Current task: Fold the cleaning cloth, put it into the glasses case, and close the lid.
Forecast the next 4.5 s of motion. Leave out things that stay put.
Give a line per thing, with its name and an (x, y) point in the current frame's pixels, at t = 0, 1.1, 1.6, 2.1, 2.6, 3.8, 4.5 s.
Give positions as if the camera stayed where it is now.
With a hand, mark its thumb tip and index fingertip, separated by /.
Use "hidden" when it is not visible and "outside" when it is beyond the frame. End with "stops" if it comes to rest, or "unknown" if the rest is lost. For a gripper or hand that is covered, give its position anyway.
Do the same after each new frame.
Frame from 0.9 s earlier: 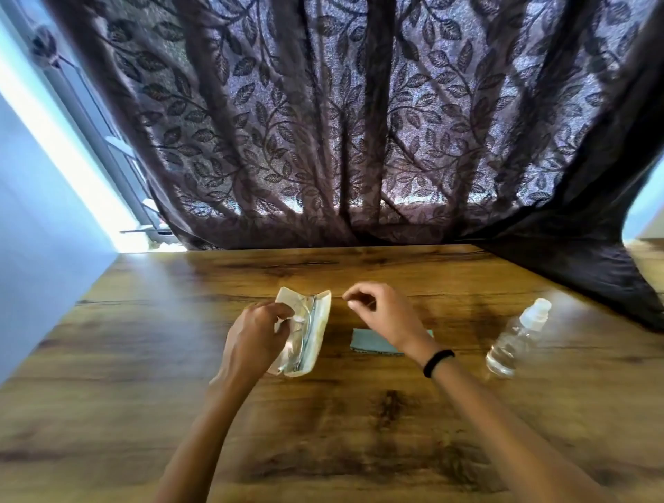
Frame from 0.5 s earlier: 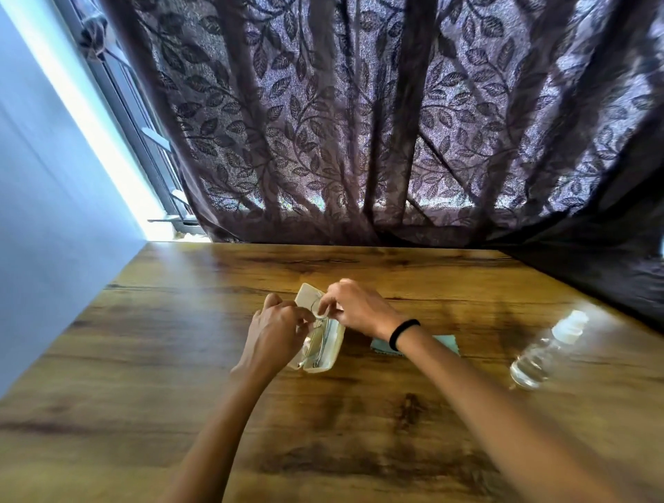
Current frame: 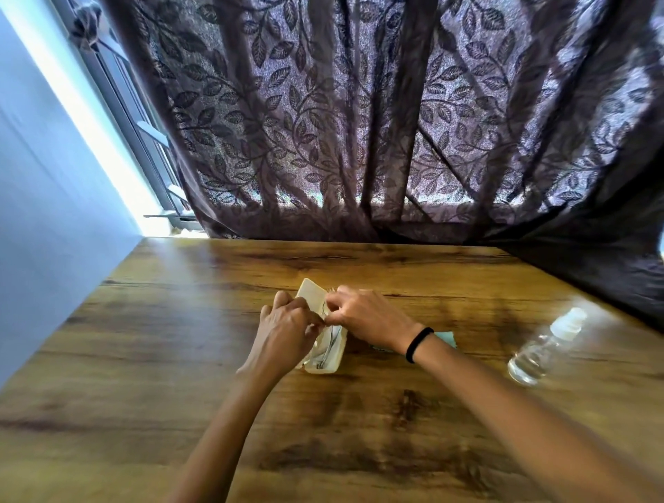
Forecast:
translucent glasses case: (321, 334) (321, 334) (321, 334) (321, 334) (321, 334) (329, 329) (350, 332)
teal cleaning cloth: (442, 339) (442, 339) (433, 344) (425, 327) (301, 328) (333, 333) (351, 338)
left hand: (322, 320)/(326, 314) (323, 321)/(332, 312) (399, 332)/(395, 318) (395, 322)/(395, 314) (309, 336)/(299, 319) (317, 302)/(317, 297) (343, 303)/(336, 300)
right hand: (333, 320)/(328, 321) (380, 296)/(371, 286) (437, 341)/(439, 322) (431, 318)/(439, 319) (322, 292)/(327, 281) (350, 317)/(363, 302) (339, 316)/(342, 294)

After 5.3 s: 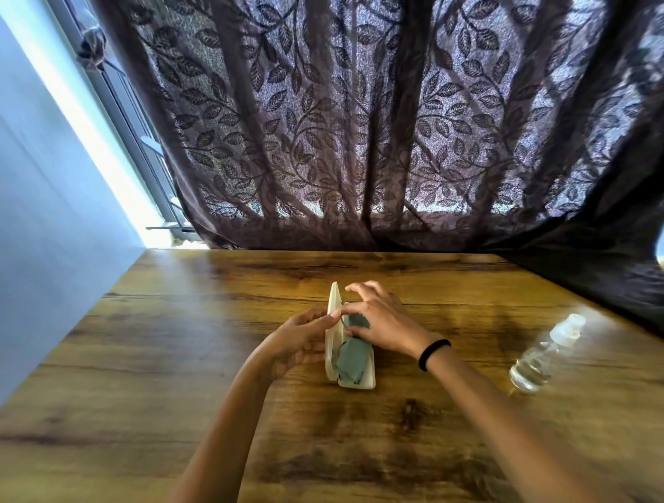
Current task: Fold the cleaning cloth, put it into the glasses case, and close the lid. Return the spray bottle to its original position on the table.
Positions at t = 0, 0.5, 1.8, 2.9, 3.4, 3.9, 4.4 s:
left hand: (337, 316)/(338, 313) (335, 317)/(338, 314) (344, 313)/(339, 309) (375, 330)/(346, 302) (375, 329)/(348, 305) (376, 328)/(341, 296) (508, 346)/(495, 302)
right hand: (346, 330)/(330, 309) (345, 334)/(328, 313) (358, 304)/(363, 289) (377, 324)/(375, 313) (371, 324)/(373, 311) (380, 318)/(379, 308) (516, 305)/(515, 287)

